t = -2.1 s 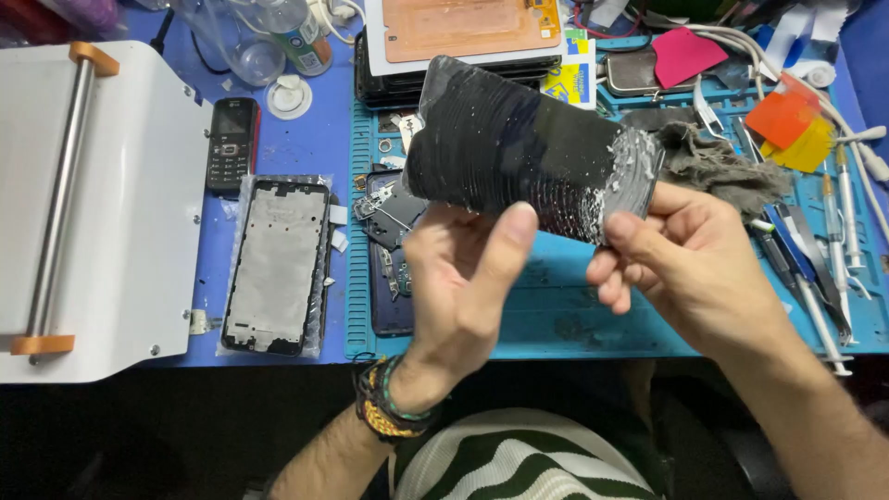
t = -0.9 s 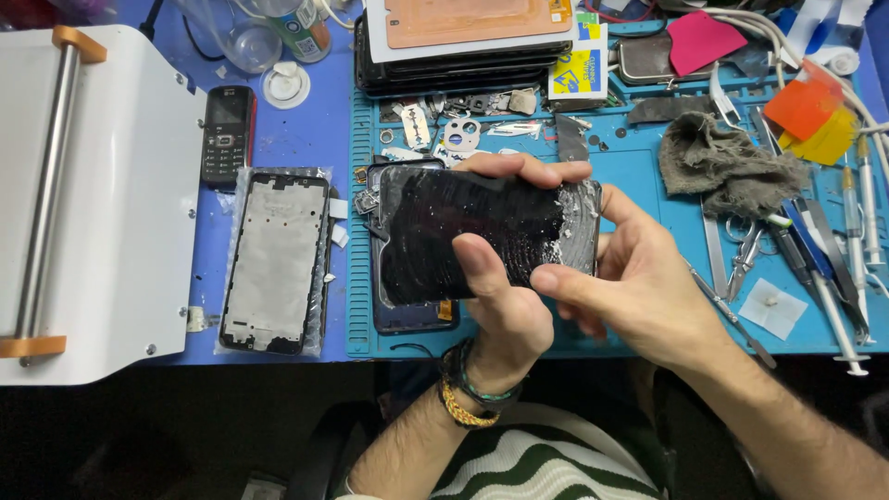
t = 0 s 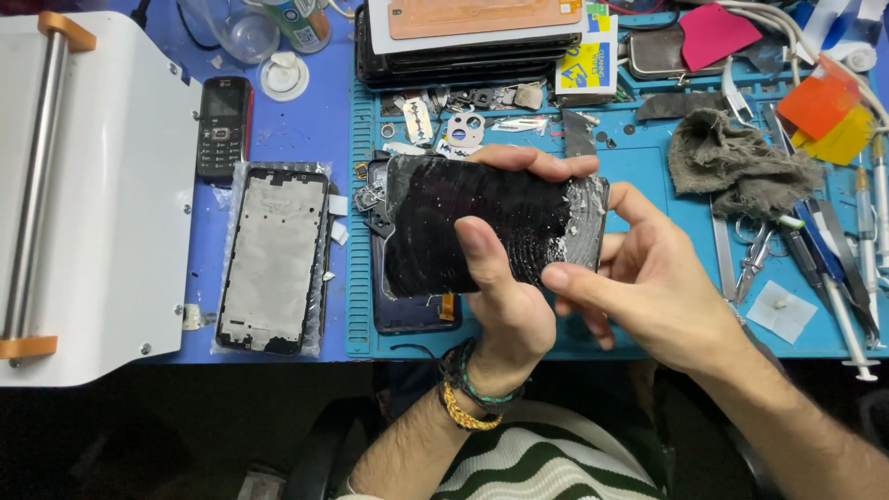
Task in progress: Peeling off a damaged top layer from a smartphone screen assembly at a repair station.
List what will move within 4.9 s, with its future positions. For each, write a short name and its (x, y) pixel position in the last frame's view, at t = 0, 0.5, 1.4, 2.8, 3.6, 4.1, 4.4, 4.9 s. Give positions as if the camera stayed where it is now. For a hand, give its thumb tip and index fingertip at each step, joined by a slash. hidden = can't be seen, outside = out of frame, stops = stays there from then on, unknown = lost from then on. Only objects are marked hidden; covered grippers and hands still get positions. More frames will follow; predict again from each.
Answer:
black smartphone screen panel: (495, 225) (500, 217) (504, 221) (509, 207) stops
left hand: (463, 226)/(528, 161) (438, 204)/(525, 155) (500, 199)/(519, 153) (470, 175)/(526, 141) (490, 181)/(535, 135) (478, 193)/(538, 141) (466, 187)/(528, 139) (483, 191)/(530, 141)
right hand: (559, 279)/(566, 208) (566, 279)/(562, 207) (575, 243)/(581, 190) (595, 245)/(578, 236) (583, 226)/(574, 220) (581, 240)/(579, 229) (596, 247)/(589, 258) (594, 242)/(600, 265)

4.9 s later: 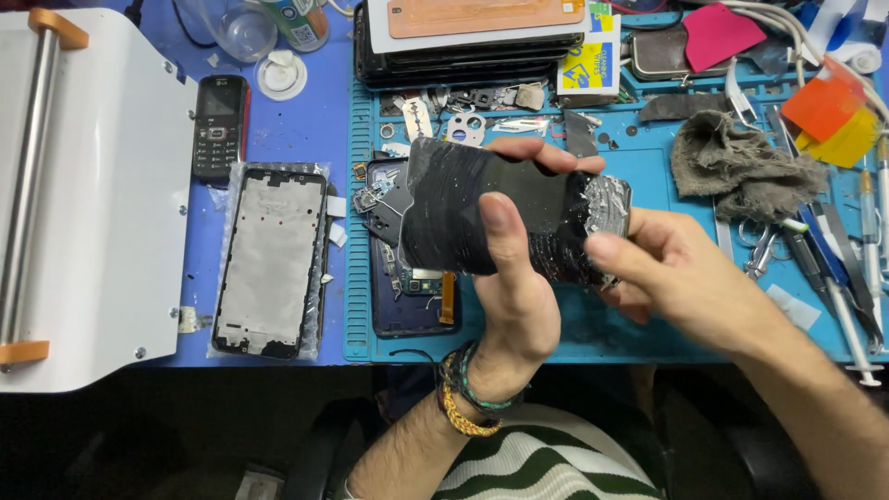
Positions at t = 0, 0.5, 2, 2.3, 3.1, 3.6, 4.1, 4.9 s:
black smartphone screen panel: (515, 214) (513, 220) (504, 214) (506, 217) (505, 216) (500, 212) (492, 222) (479, 215)
left hand: (490, 199)/(536, 148) (485, 203)/(530, 152) (452, 183)/(505, 145) (476, 194)/(508, 149) (463, 193)/(504, 145) (462, 187)/(498, 139) (509, 209)/(489, 148) (435, 190)/(461, 148)
right hand: (599, 247)/(605, 270) (580, 259)/(593, 275) (610, 261)/(602, 291) (589, 257)/(596, 280) (593, 265)/(605, 291) (578, 269)/(577, 276) (572, 259)/(577, 269) (625, 263)/(593, 291)

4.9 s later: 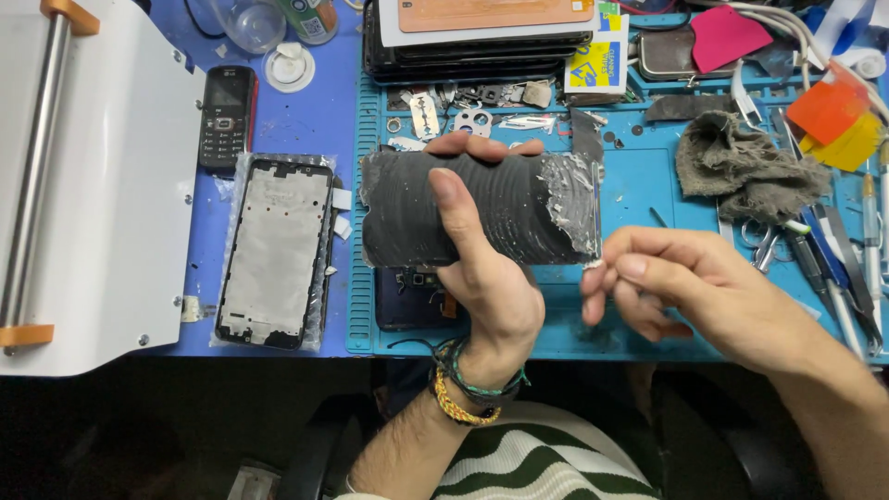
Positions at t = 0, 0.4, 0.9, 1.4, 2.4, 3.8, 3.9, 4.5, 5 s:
black smartphone screen panel: (482, 208) (487, 210) (490, 212) (508, 215) (514, 222) stops
left hand: (438, 182)/(464, 142) (448, 180)/(475, 139) (448, 190)/(479, 141) (442, 200)/(506, 143) (464, 205)/(518, 157) (468, 205)/(519, 160) (461, 200)/(516, 158) stops
right hand: (625, 259)/(593, 286) (619, 265)/(603, 280) (624, 247)/(608, 278) (621, 249)/(610, 280) (576, 248)/(587, 211) (585, 192)/(583, 228) (605, 193)/(589, 221) (631, 189)/(598, 203) (631, 189)/(599, 209)

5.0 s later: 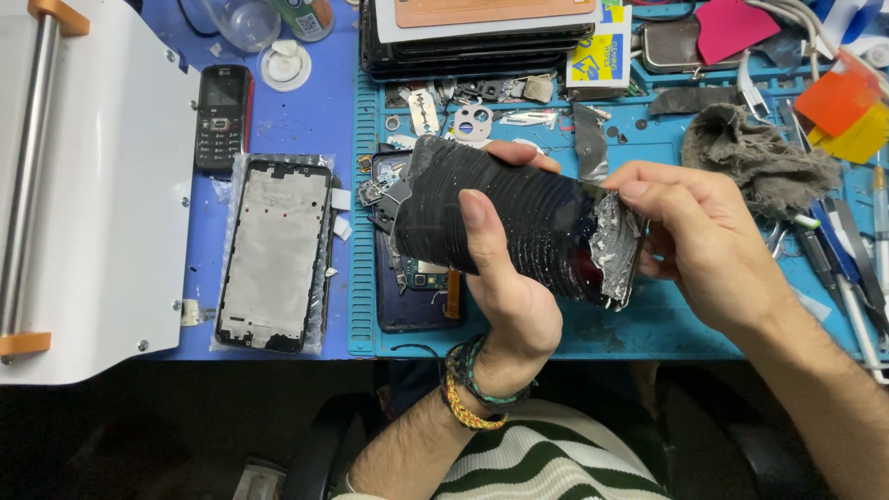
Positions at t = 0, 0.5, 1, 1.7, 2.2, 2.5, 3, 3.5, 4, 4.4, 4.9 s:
black smartphone screen panel: (517, 222) (520, 222) (531, 222) (541, 220) (547, 229) (550, 230) (539, 227) (543, 233) (529, 229) (526, 229) (522, 221)
left hand: (463, 199)/(523, 155) (464, 199)/(533, 153) (454, 188)/(548, 157) (418, 135)/(598, 134) (433, 148)/(596, 142) (438, 149)/(593, 143) (433, 154)/(574, 145) (435, 160)/(575, 154) (426, 165)/(558, 152) (422, 168)/(547, 155) (442, 200)/(552, 156)
right hand: (638, 187)/(604, 207) (604, 186)/(590, 214) (605, 190)/(605, 227) (674, 264)/(620, 256) (659, 252)/(625, 268) (686, 266)/(630, 272) (671, 256)/(627, 274) (676, 259)/(626, 272) (670, 250)/(622, 281) (676, 226)/(627, 281) (668, 208)/(613, 245)

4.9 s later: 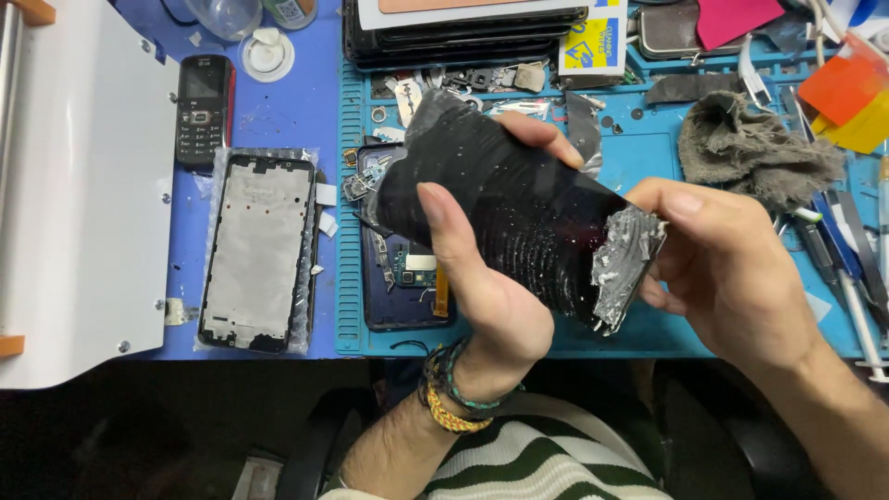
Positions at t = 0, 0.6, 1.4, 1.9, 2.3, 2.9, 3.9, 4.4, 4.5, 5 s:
black smartphone screen panel: (517, 211) (511, 228) (502, 229) (505, 229) (503, 225) (510, 215) (514, 216) (514, 217) (514, 217) (519, 212)
left hand: (426, 191)/(547, 139) (449, 221)/(538, 155) (444, 217)/(531, 152) (490, 211)/(540, 150) (494, 195)/(531, 147) (526, 176)/(527, 140) (537, 172)/(536, 142) (549, 175)/(552, 146) (548, 175)/(550, 146) (558, 178)/(561, 142)
right hand: (676, 194)/(616, 235) (630, 209)/(608, 243) (625, 226)/(606, 241) (635, 222)/(602, 212) (641, 212)/(608, 216) (658, 179)/(611, 193) (669, 179)/(616, 197) (611, 194)/(605, 218) (603, 195)/(592, 217) (609, 201)/(601, 227)

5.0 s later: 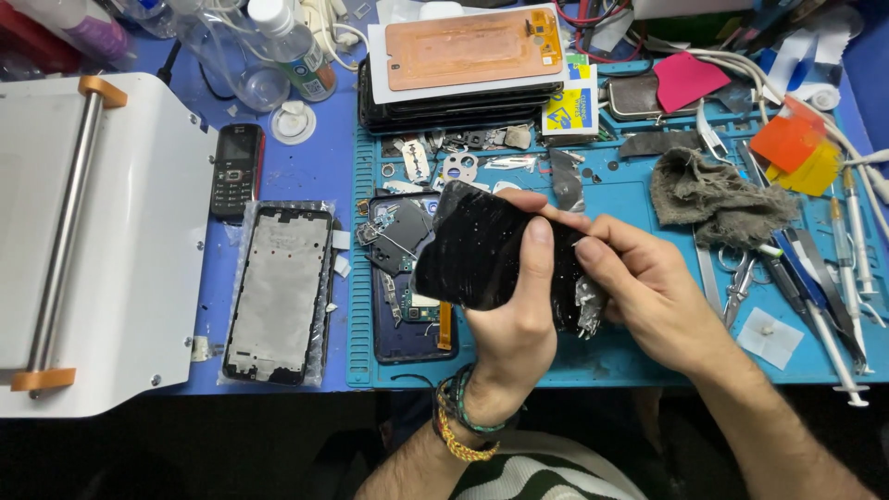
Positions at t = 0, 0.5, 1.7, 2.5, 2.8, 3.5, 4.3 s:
left hand: (541, 231)/(542, 202) (542, 230)/(545, 199) (500, 221)/(515, 191) (497, 221)/(506, 190) (494, 225)/(504, 193) (481, 222)/(503, 191) (516, 235)/(528, 194)
right hand: (589, 248)/(585, 270) (591, 248)/(587, 279) (592, 265)/(580, 283) (601, 279)/(583, 256) (577, 271)/(565, 263) (596, 292)/(577, 274) (561, 262)/(565, 272)

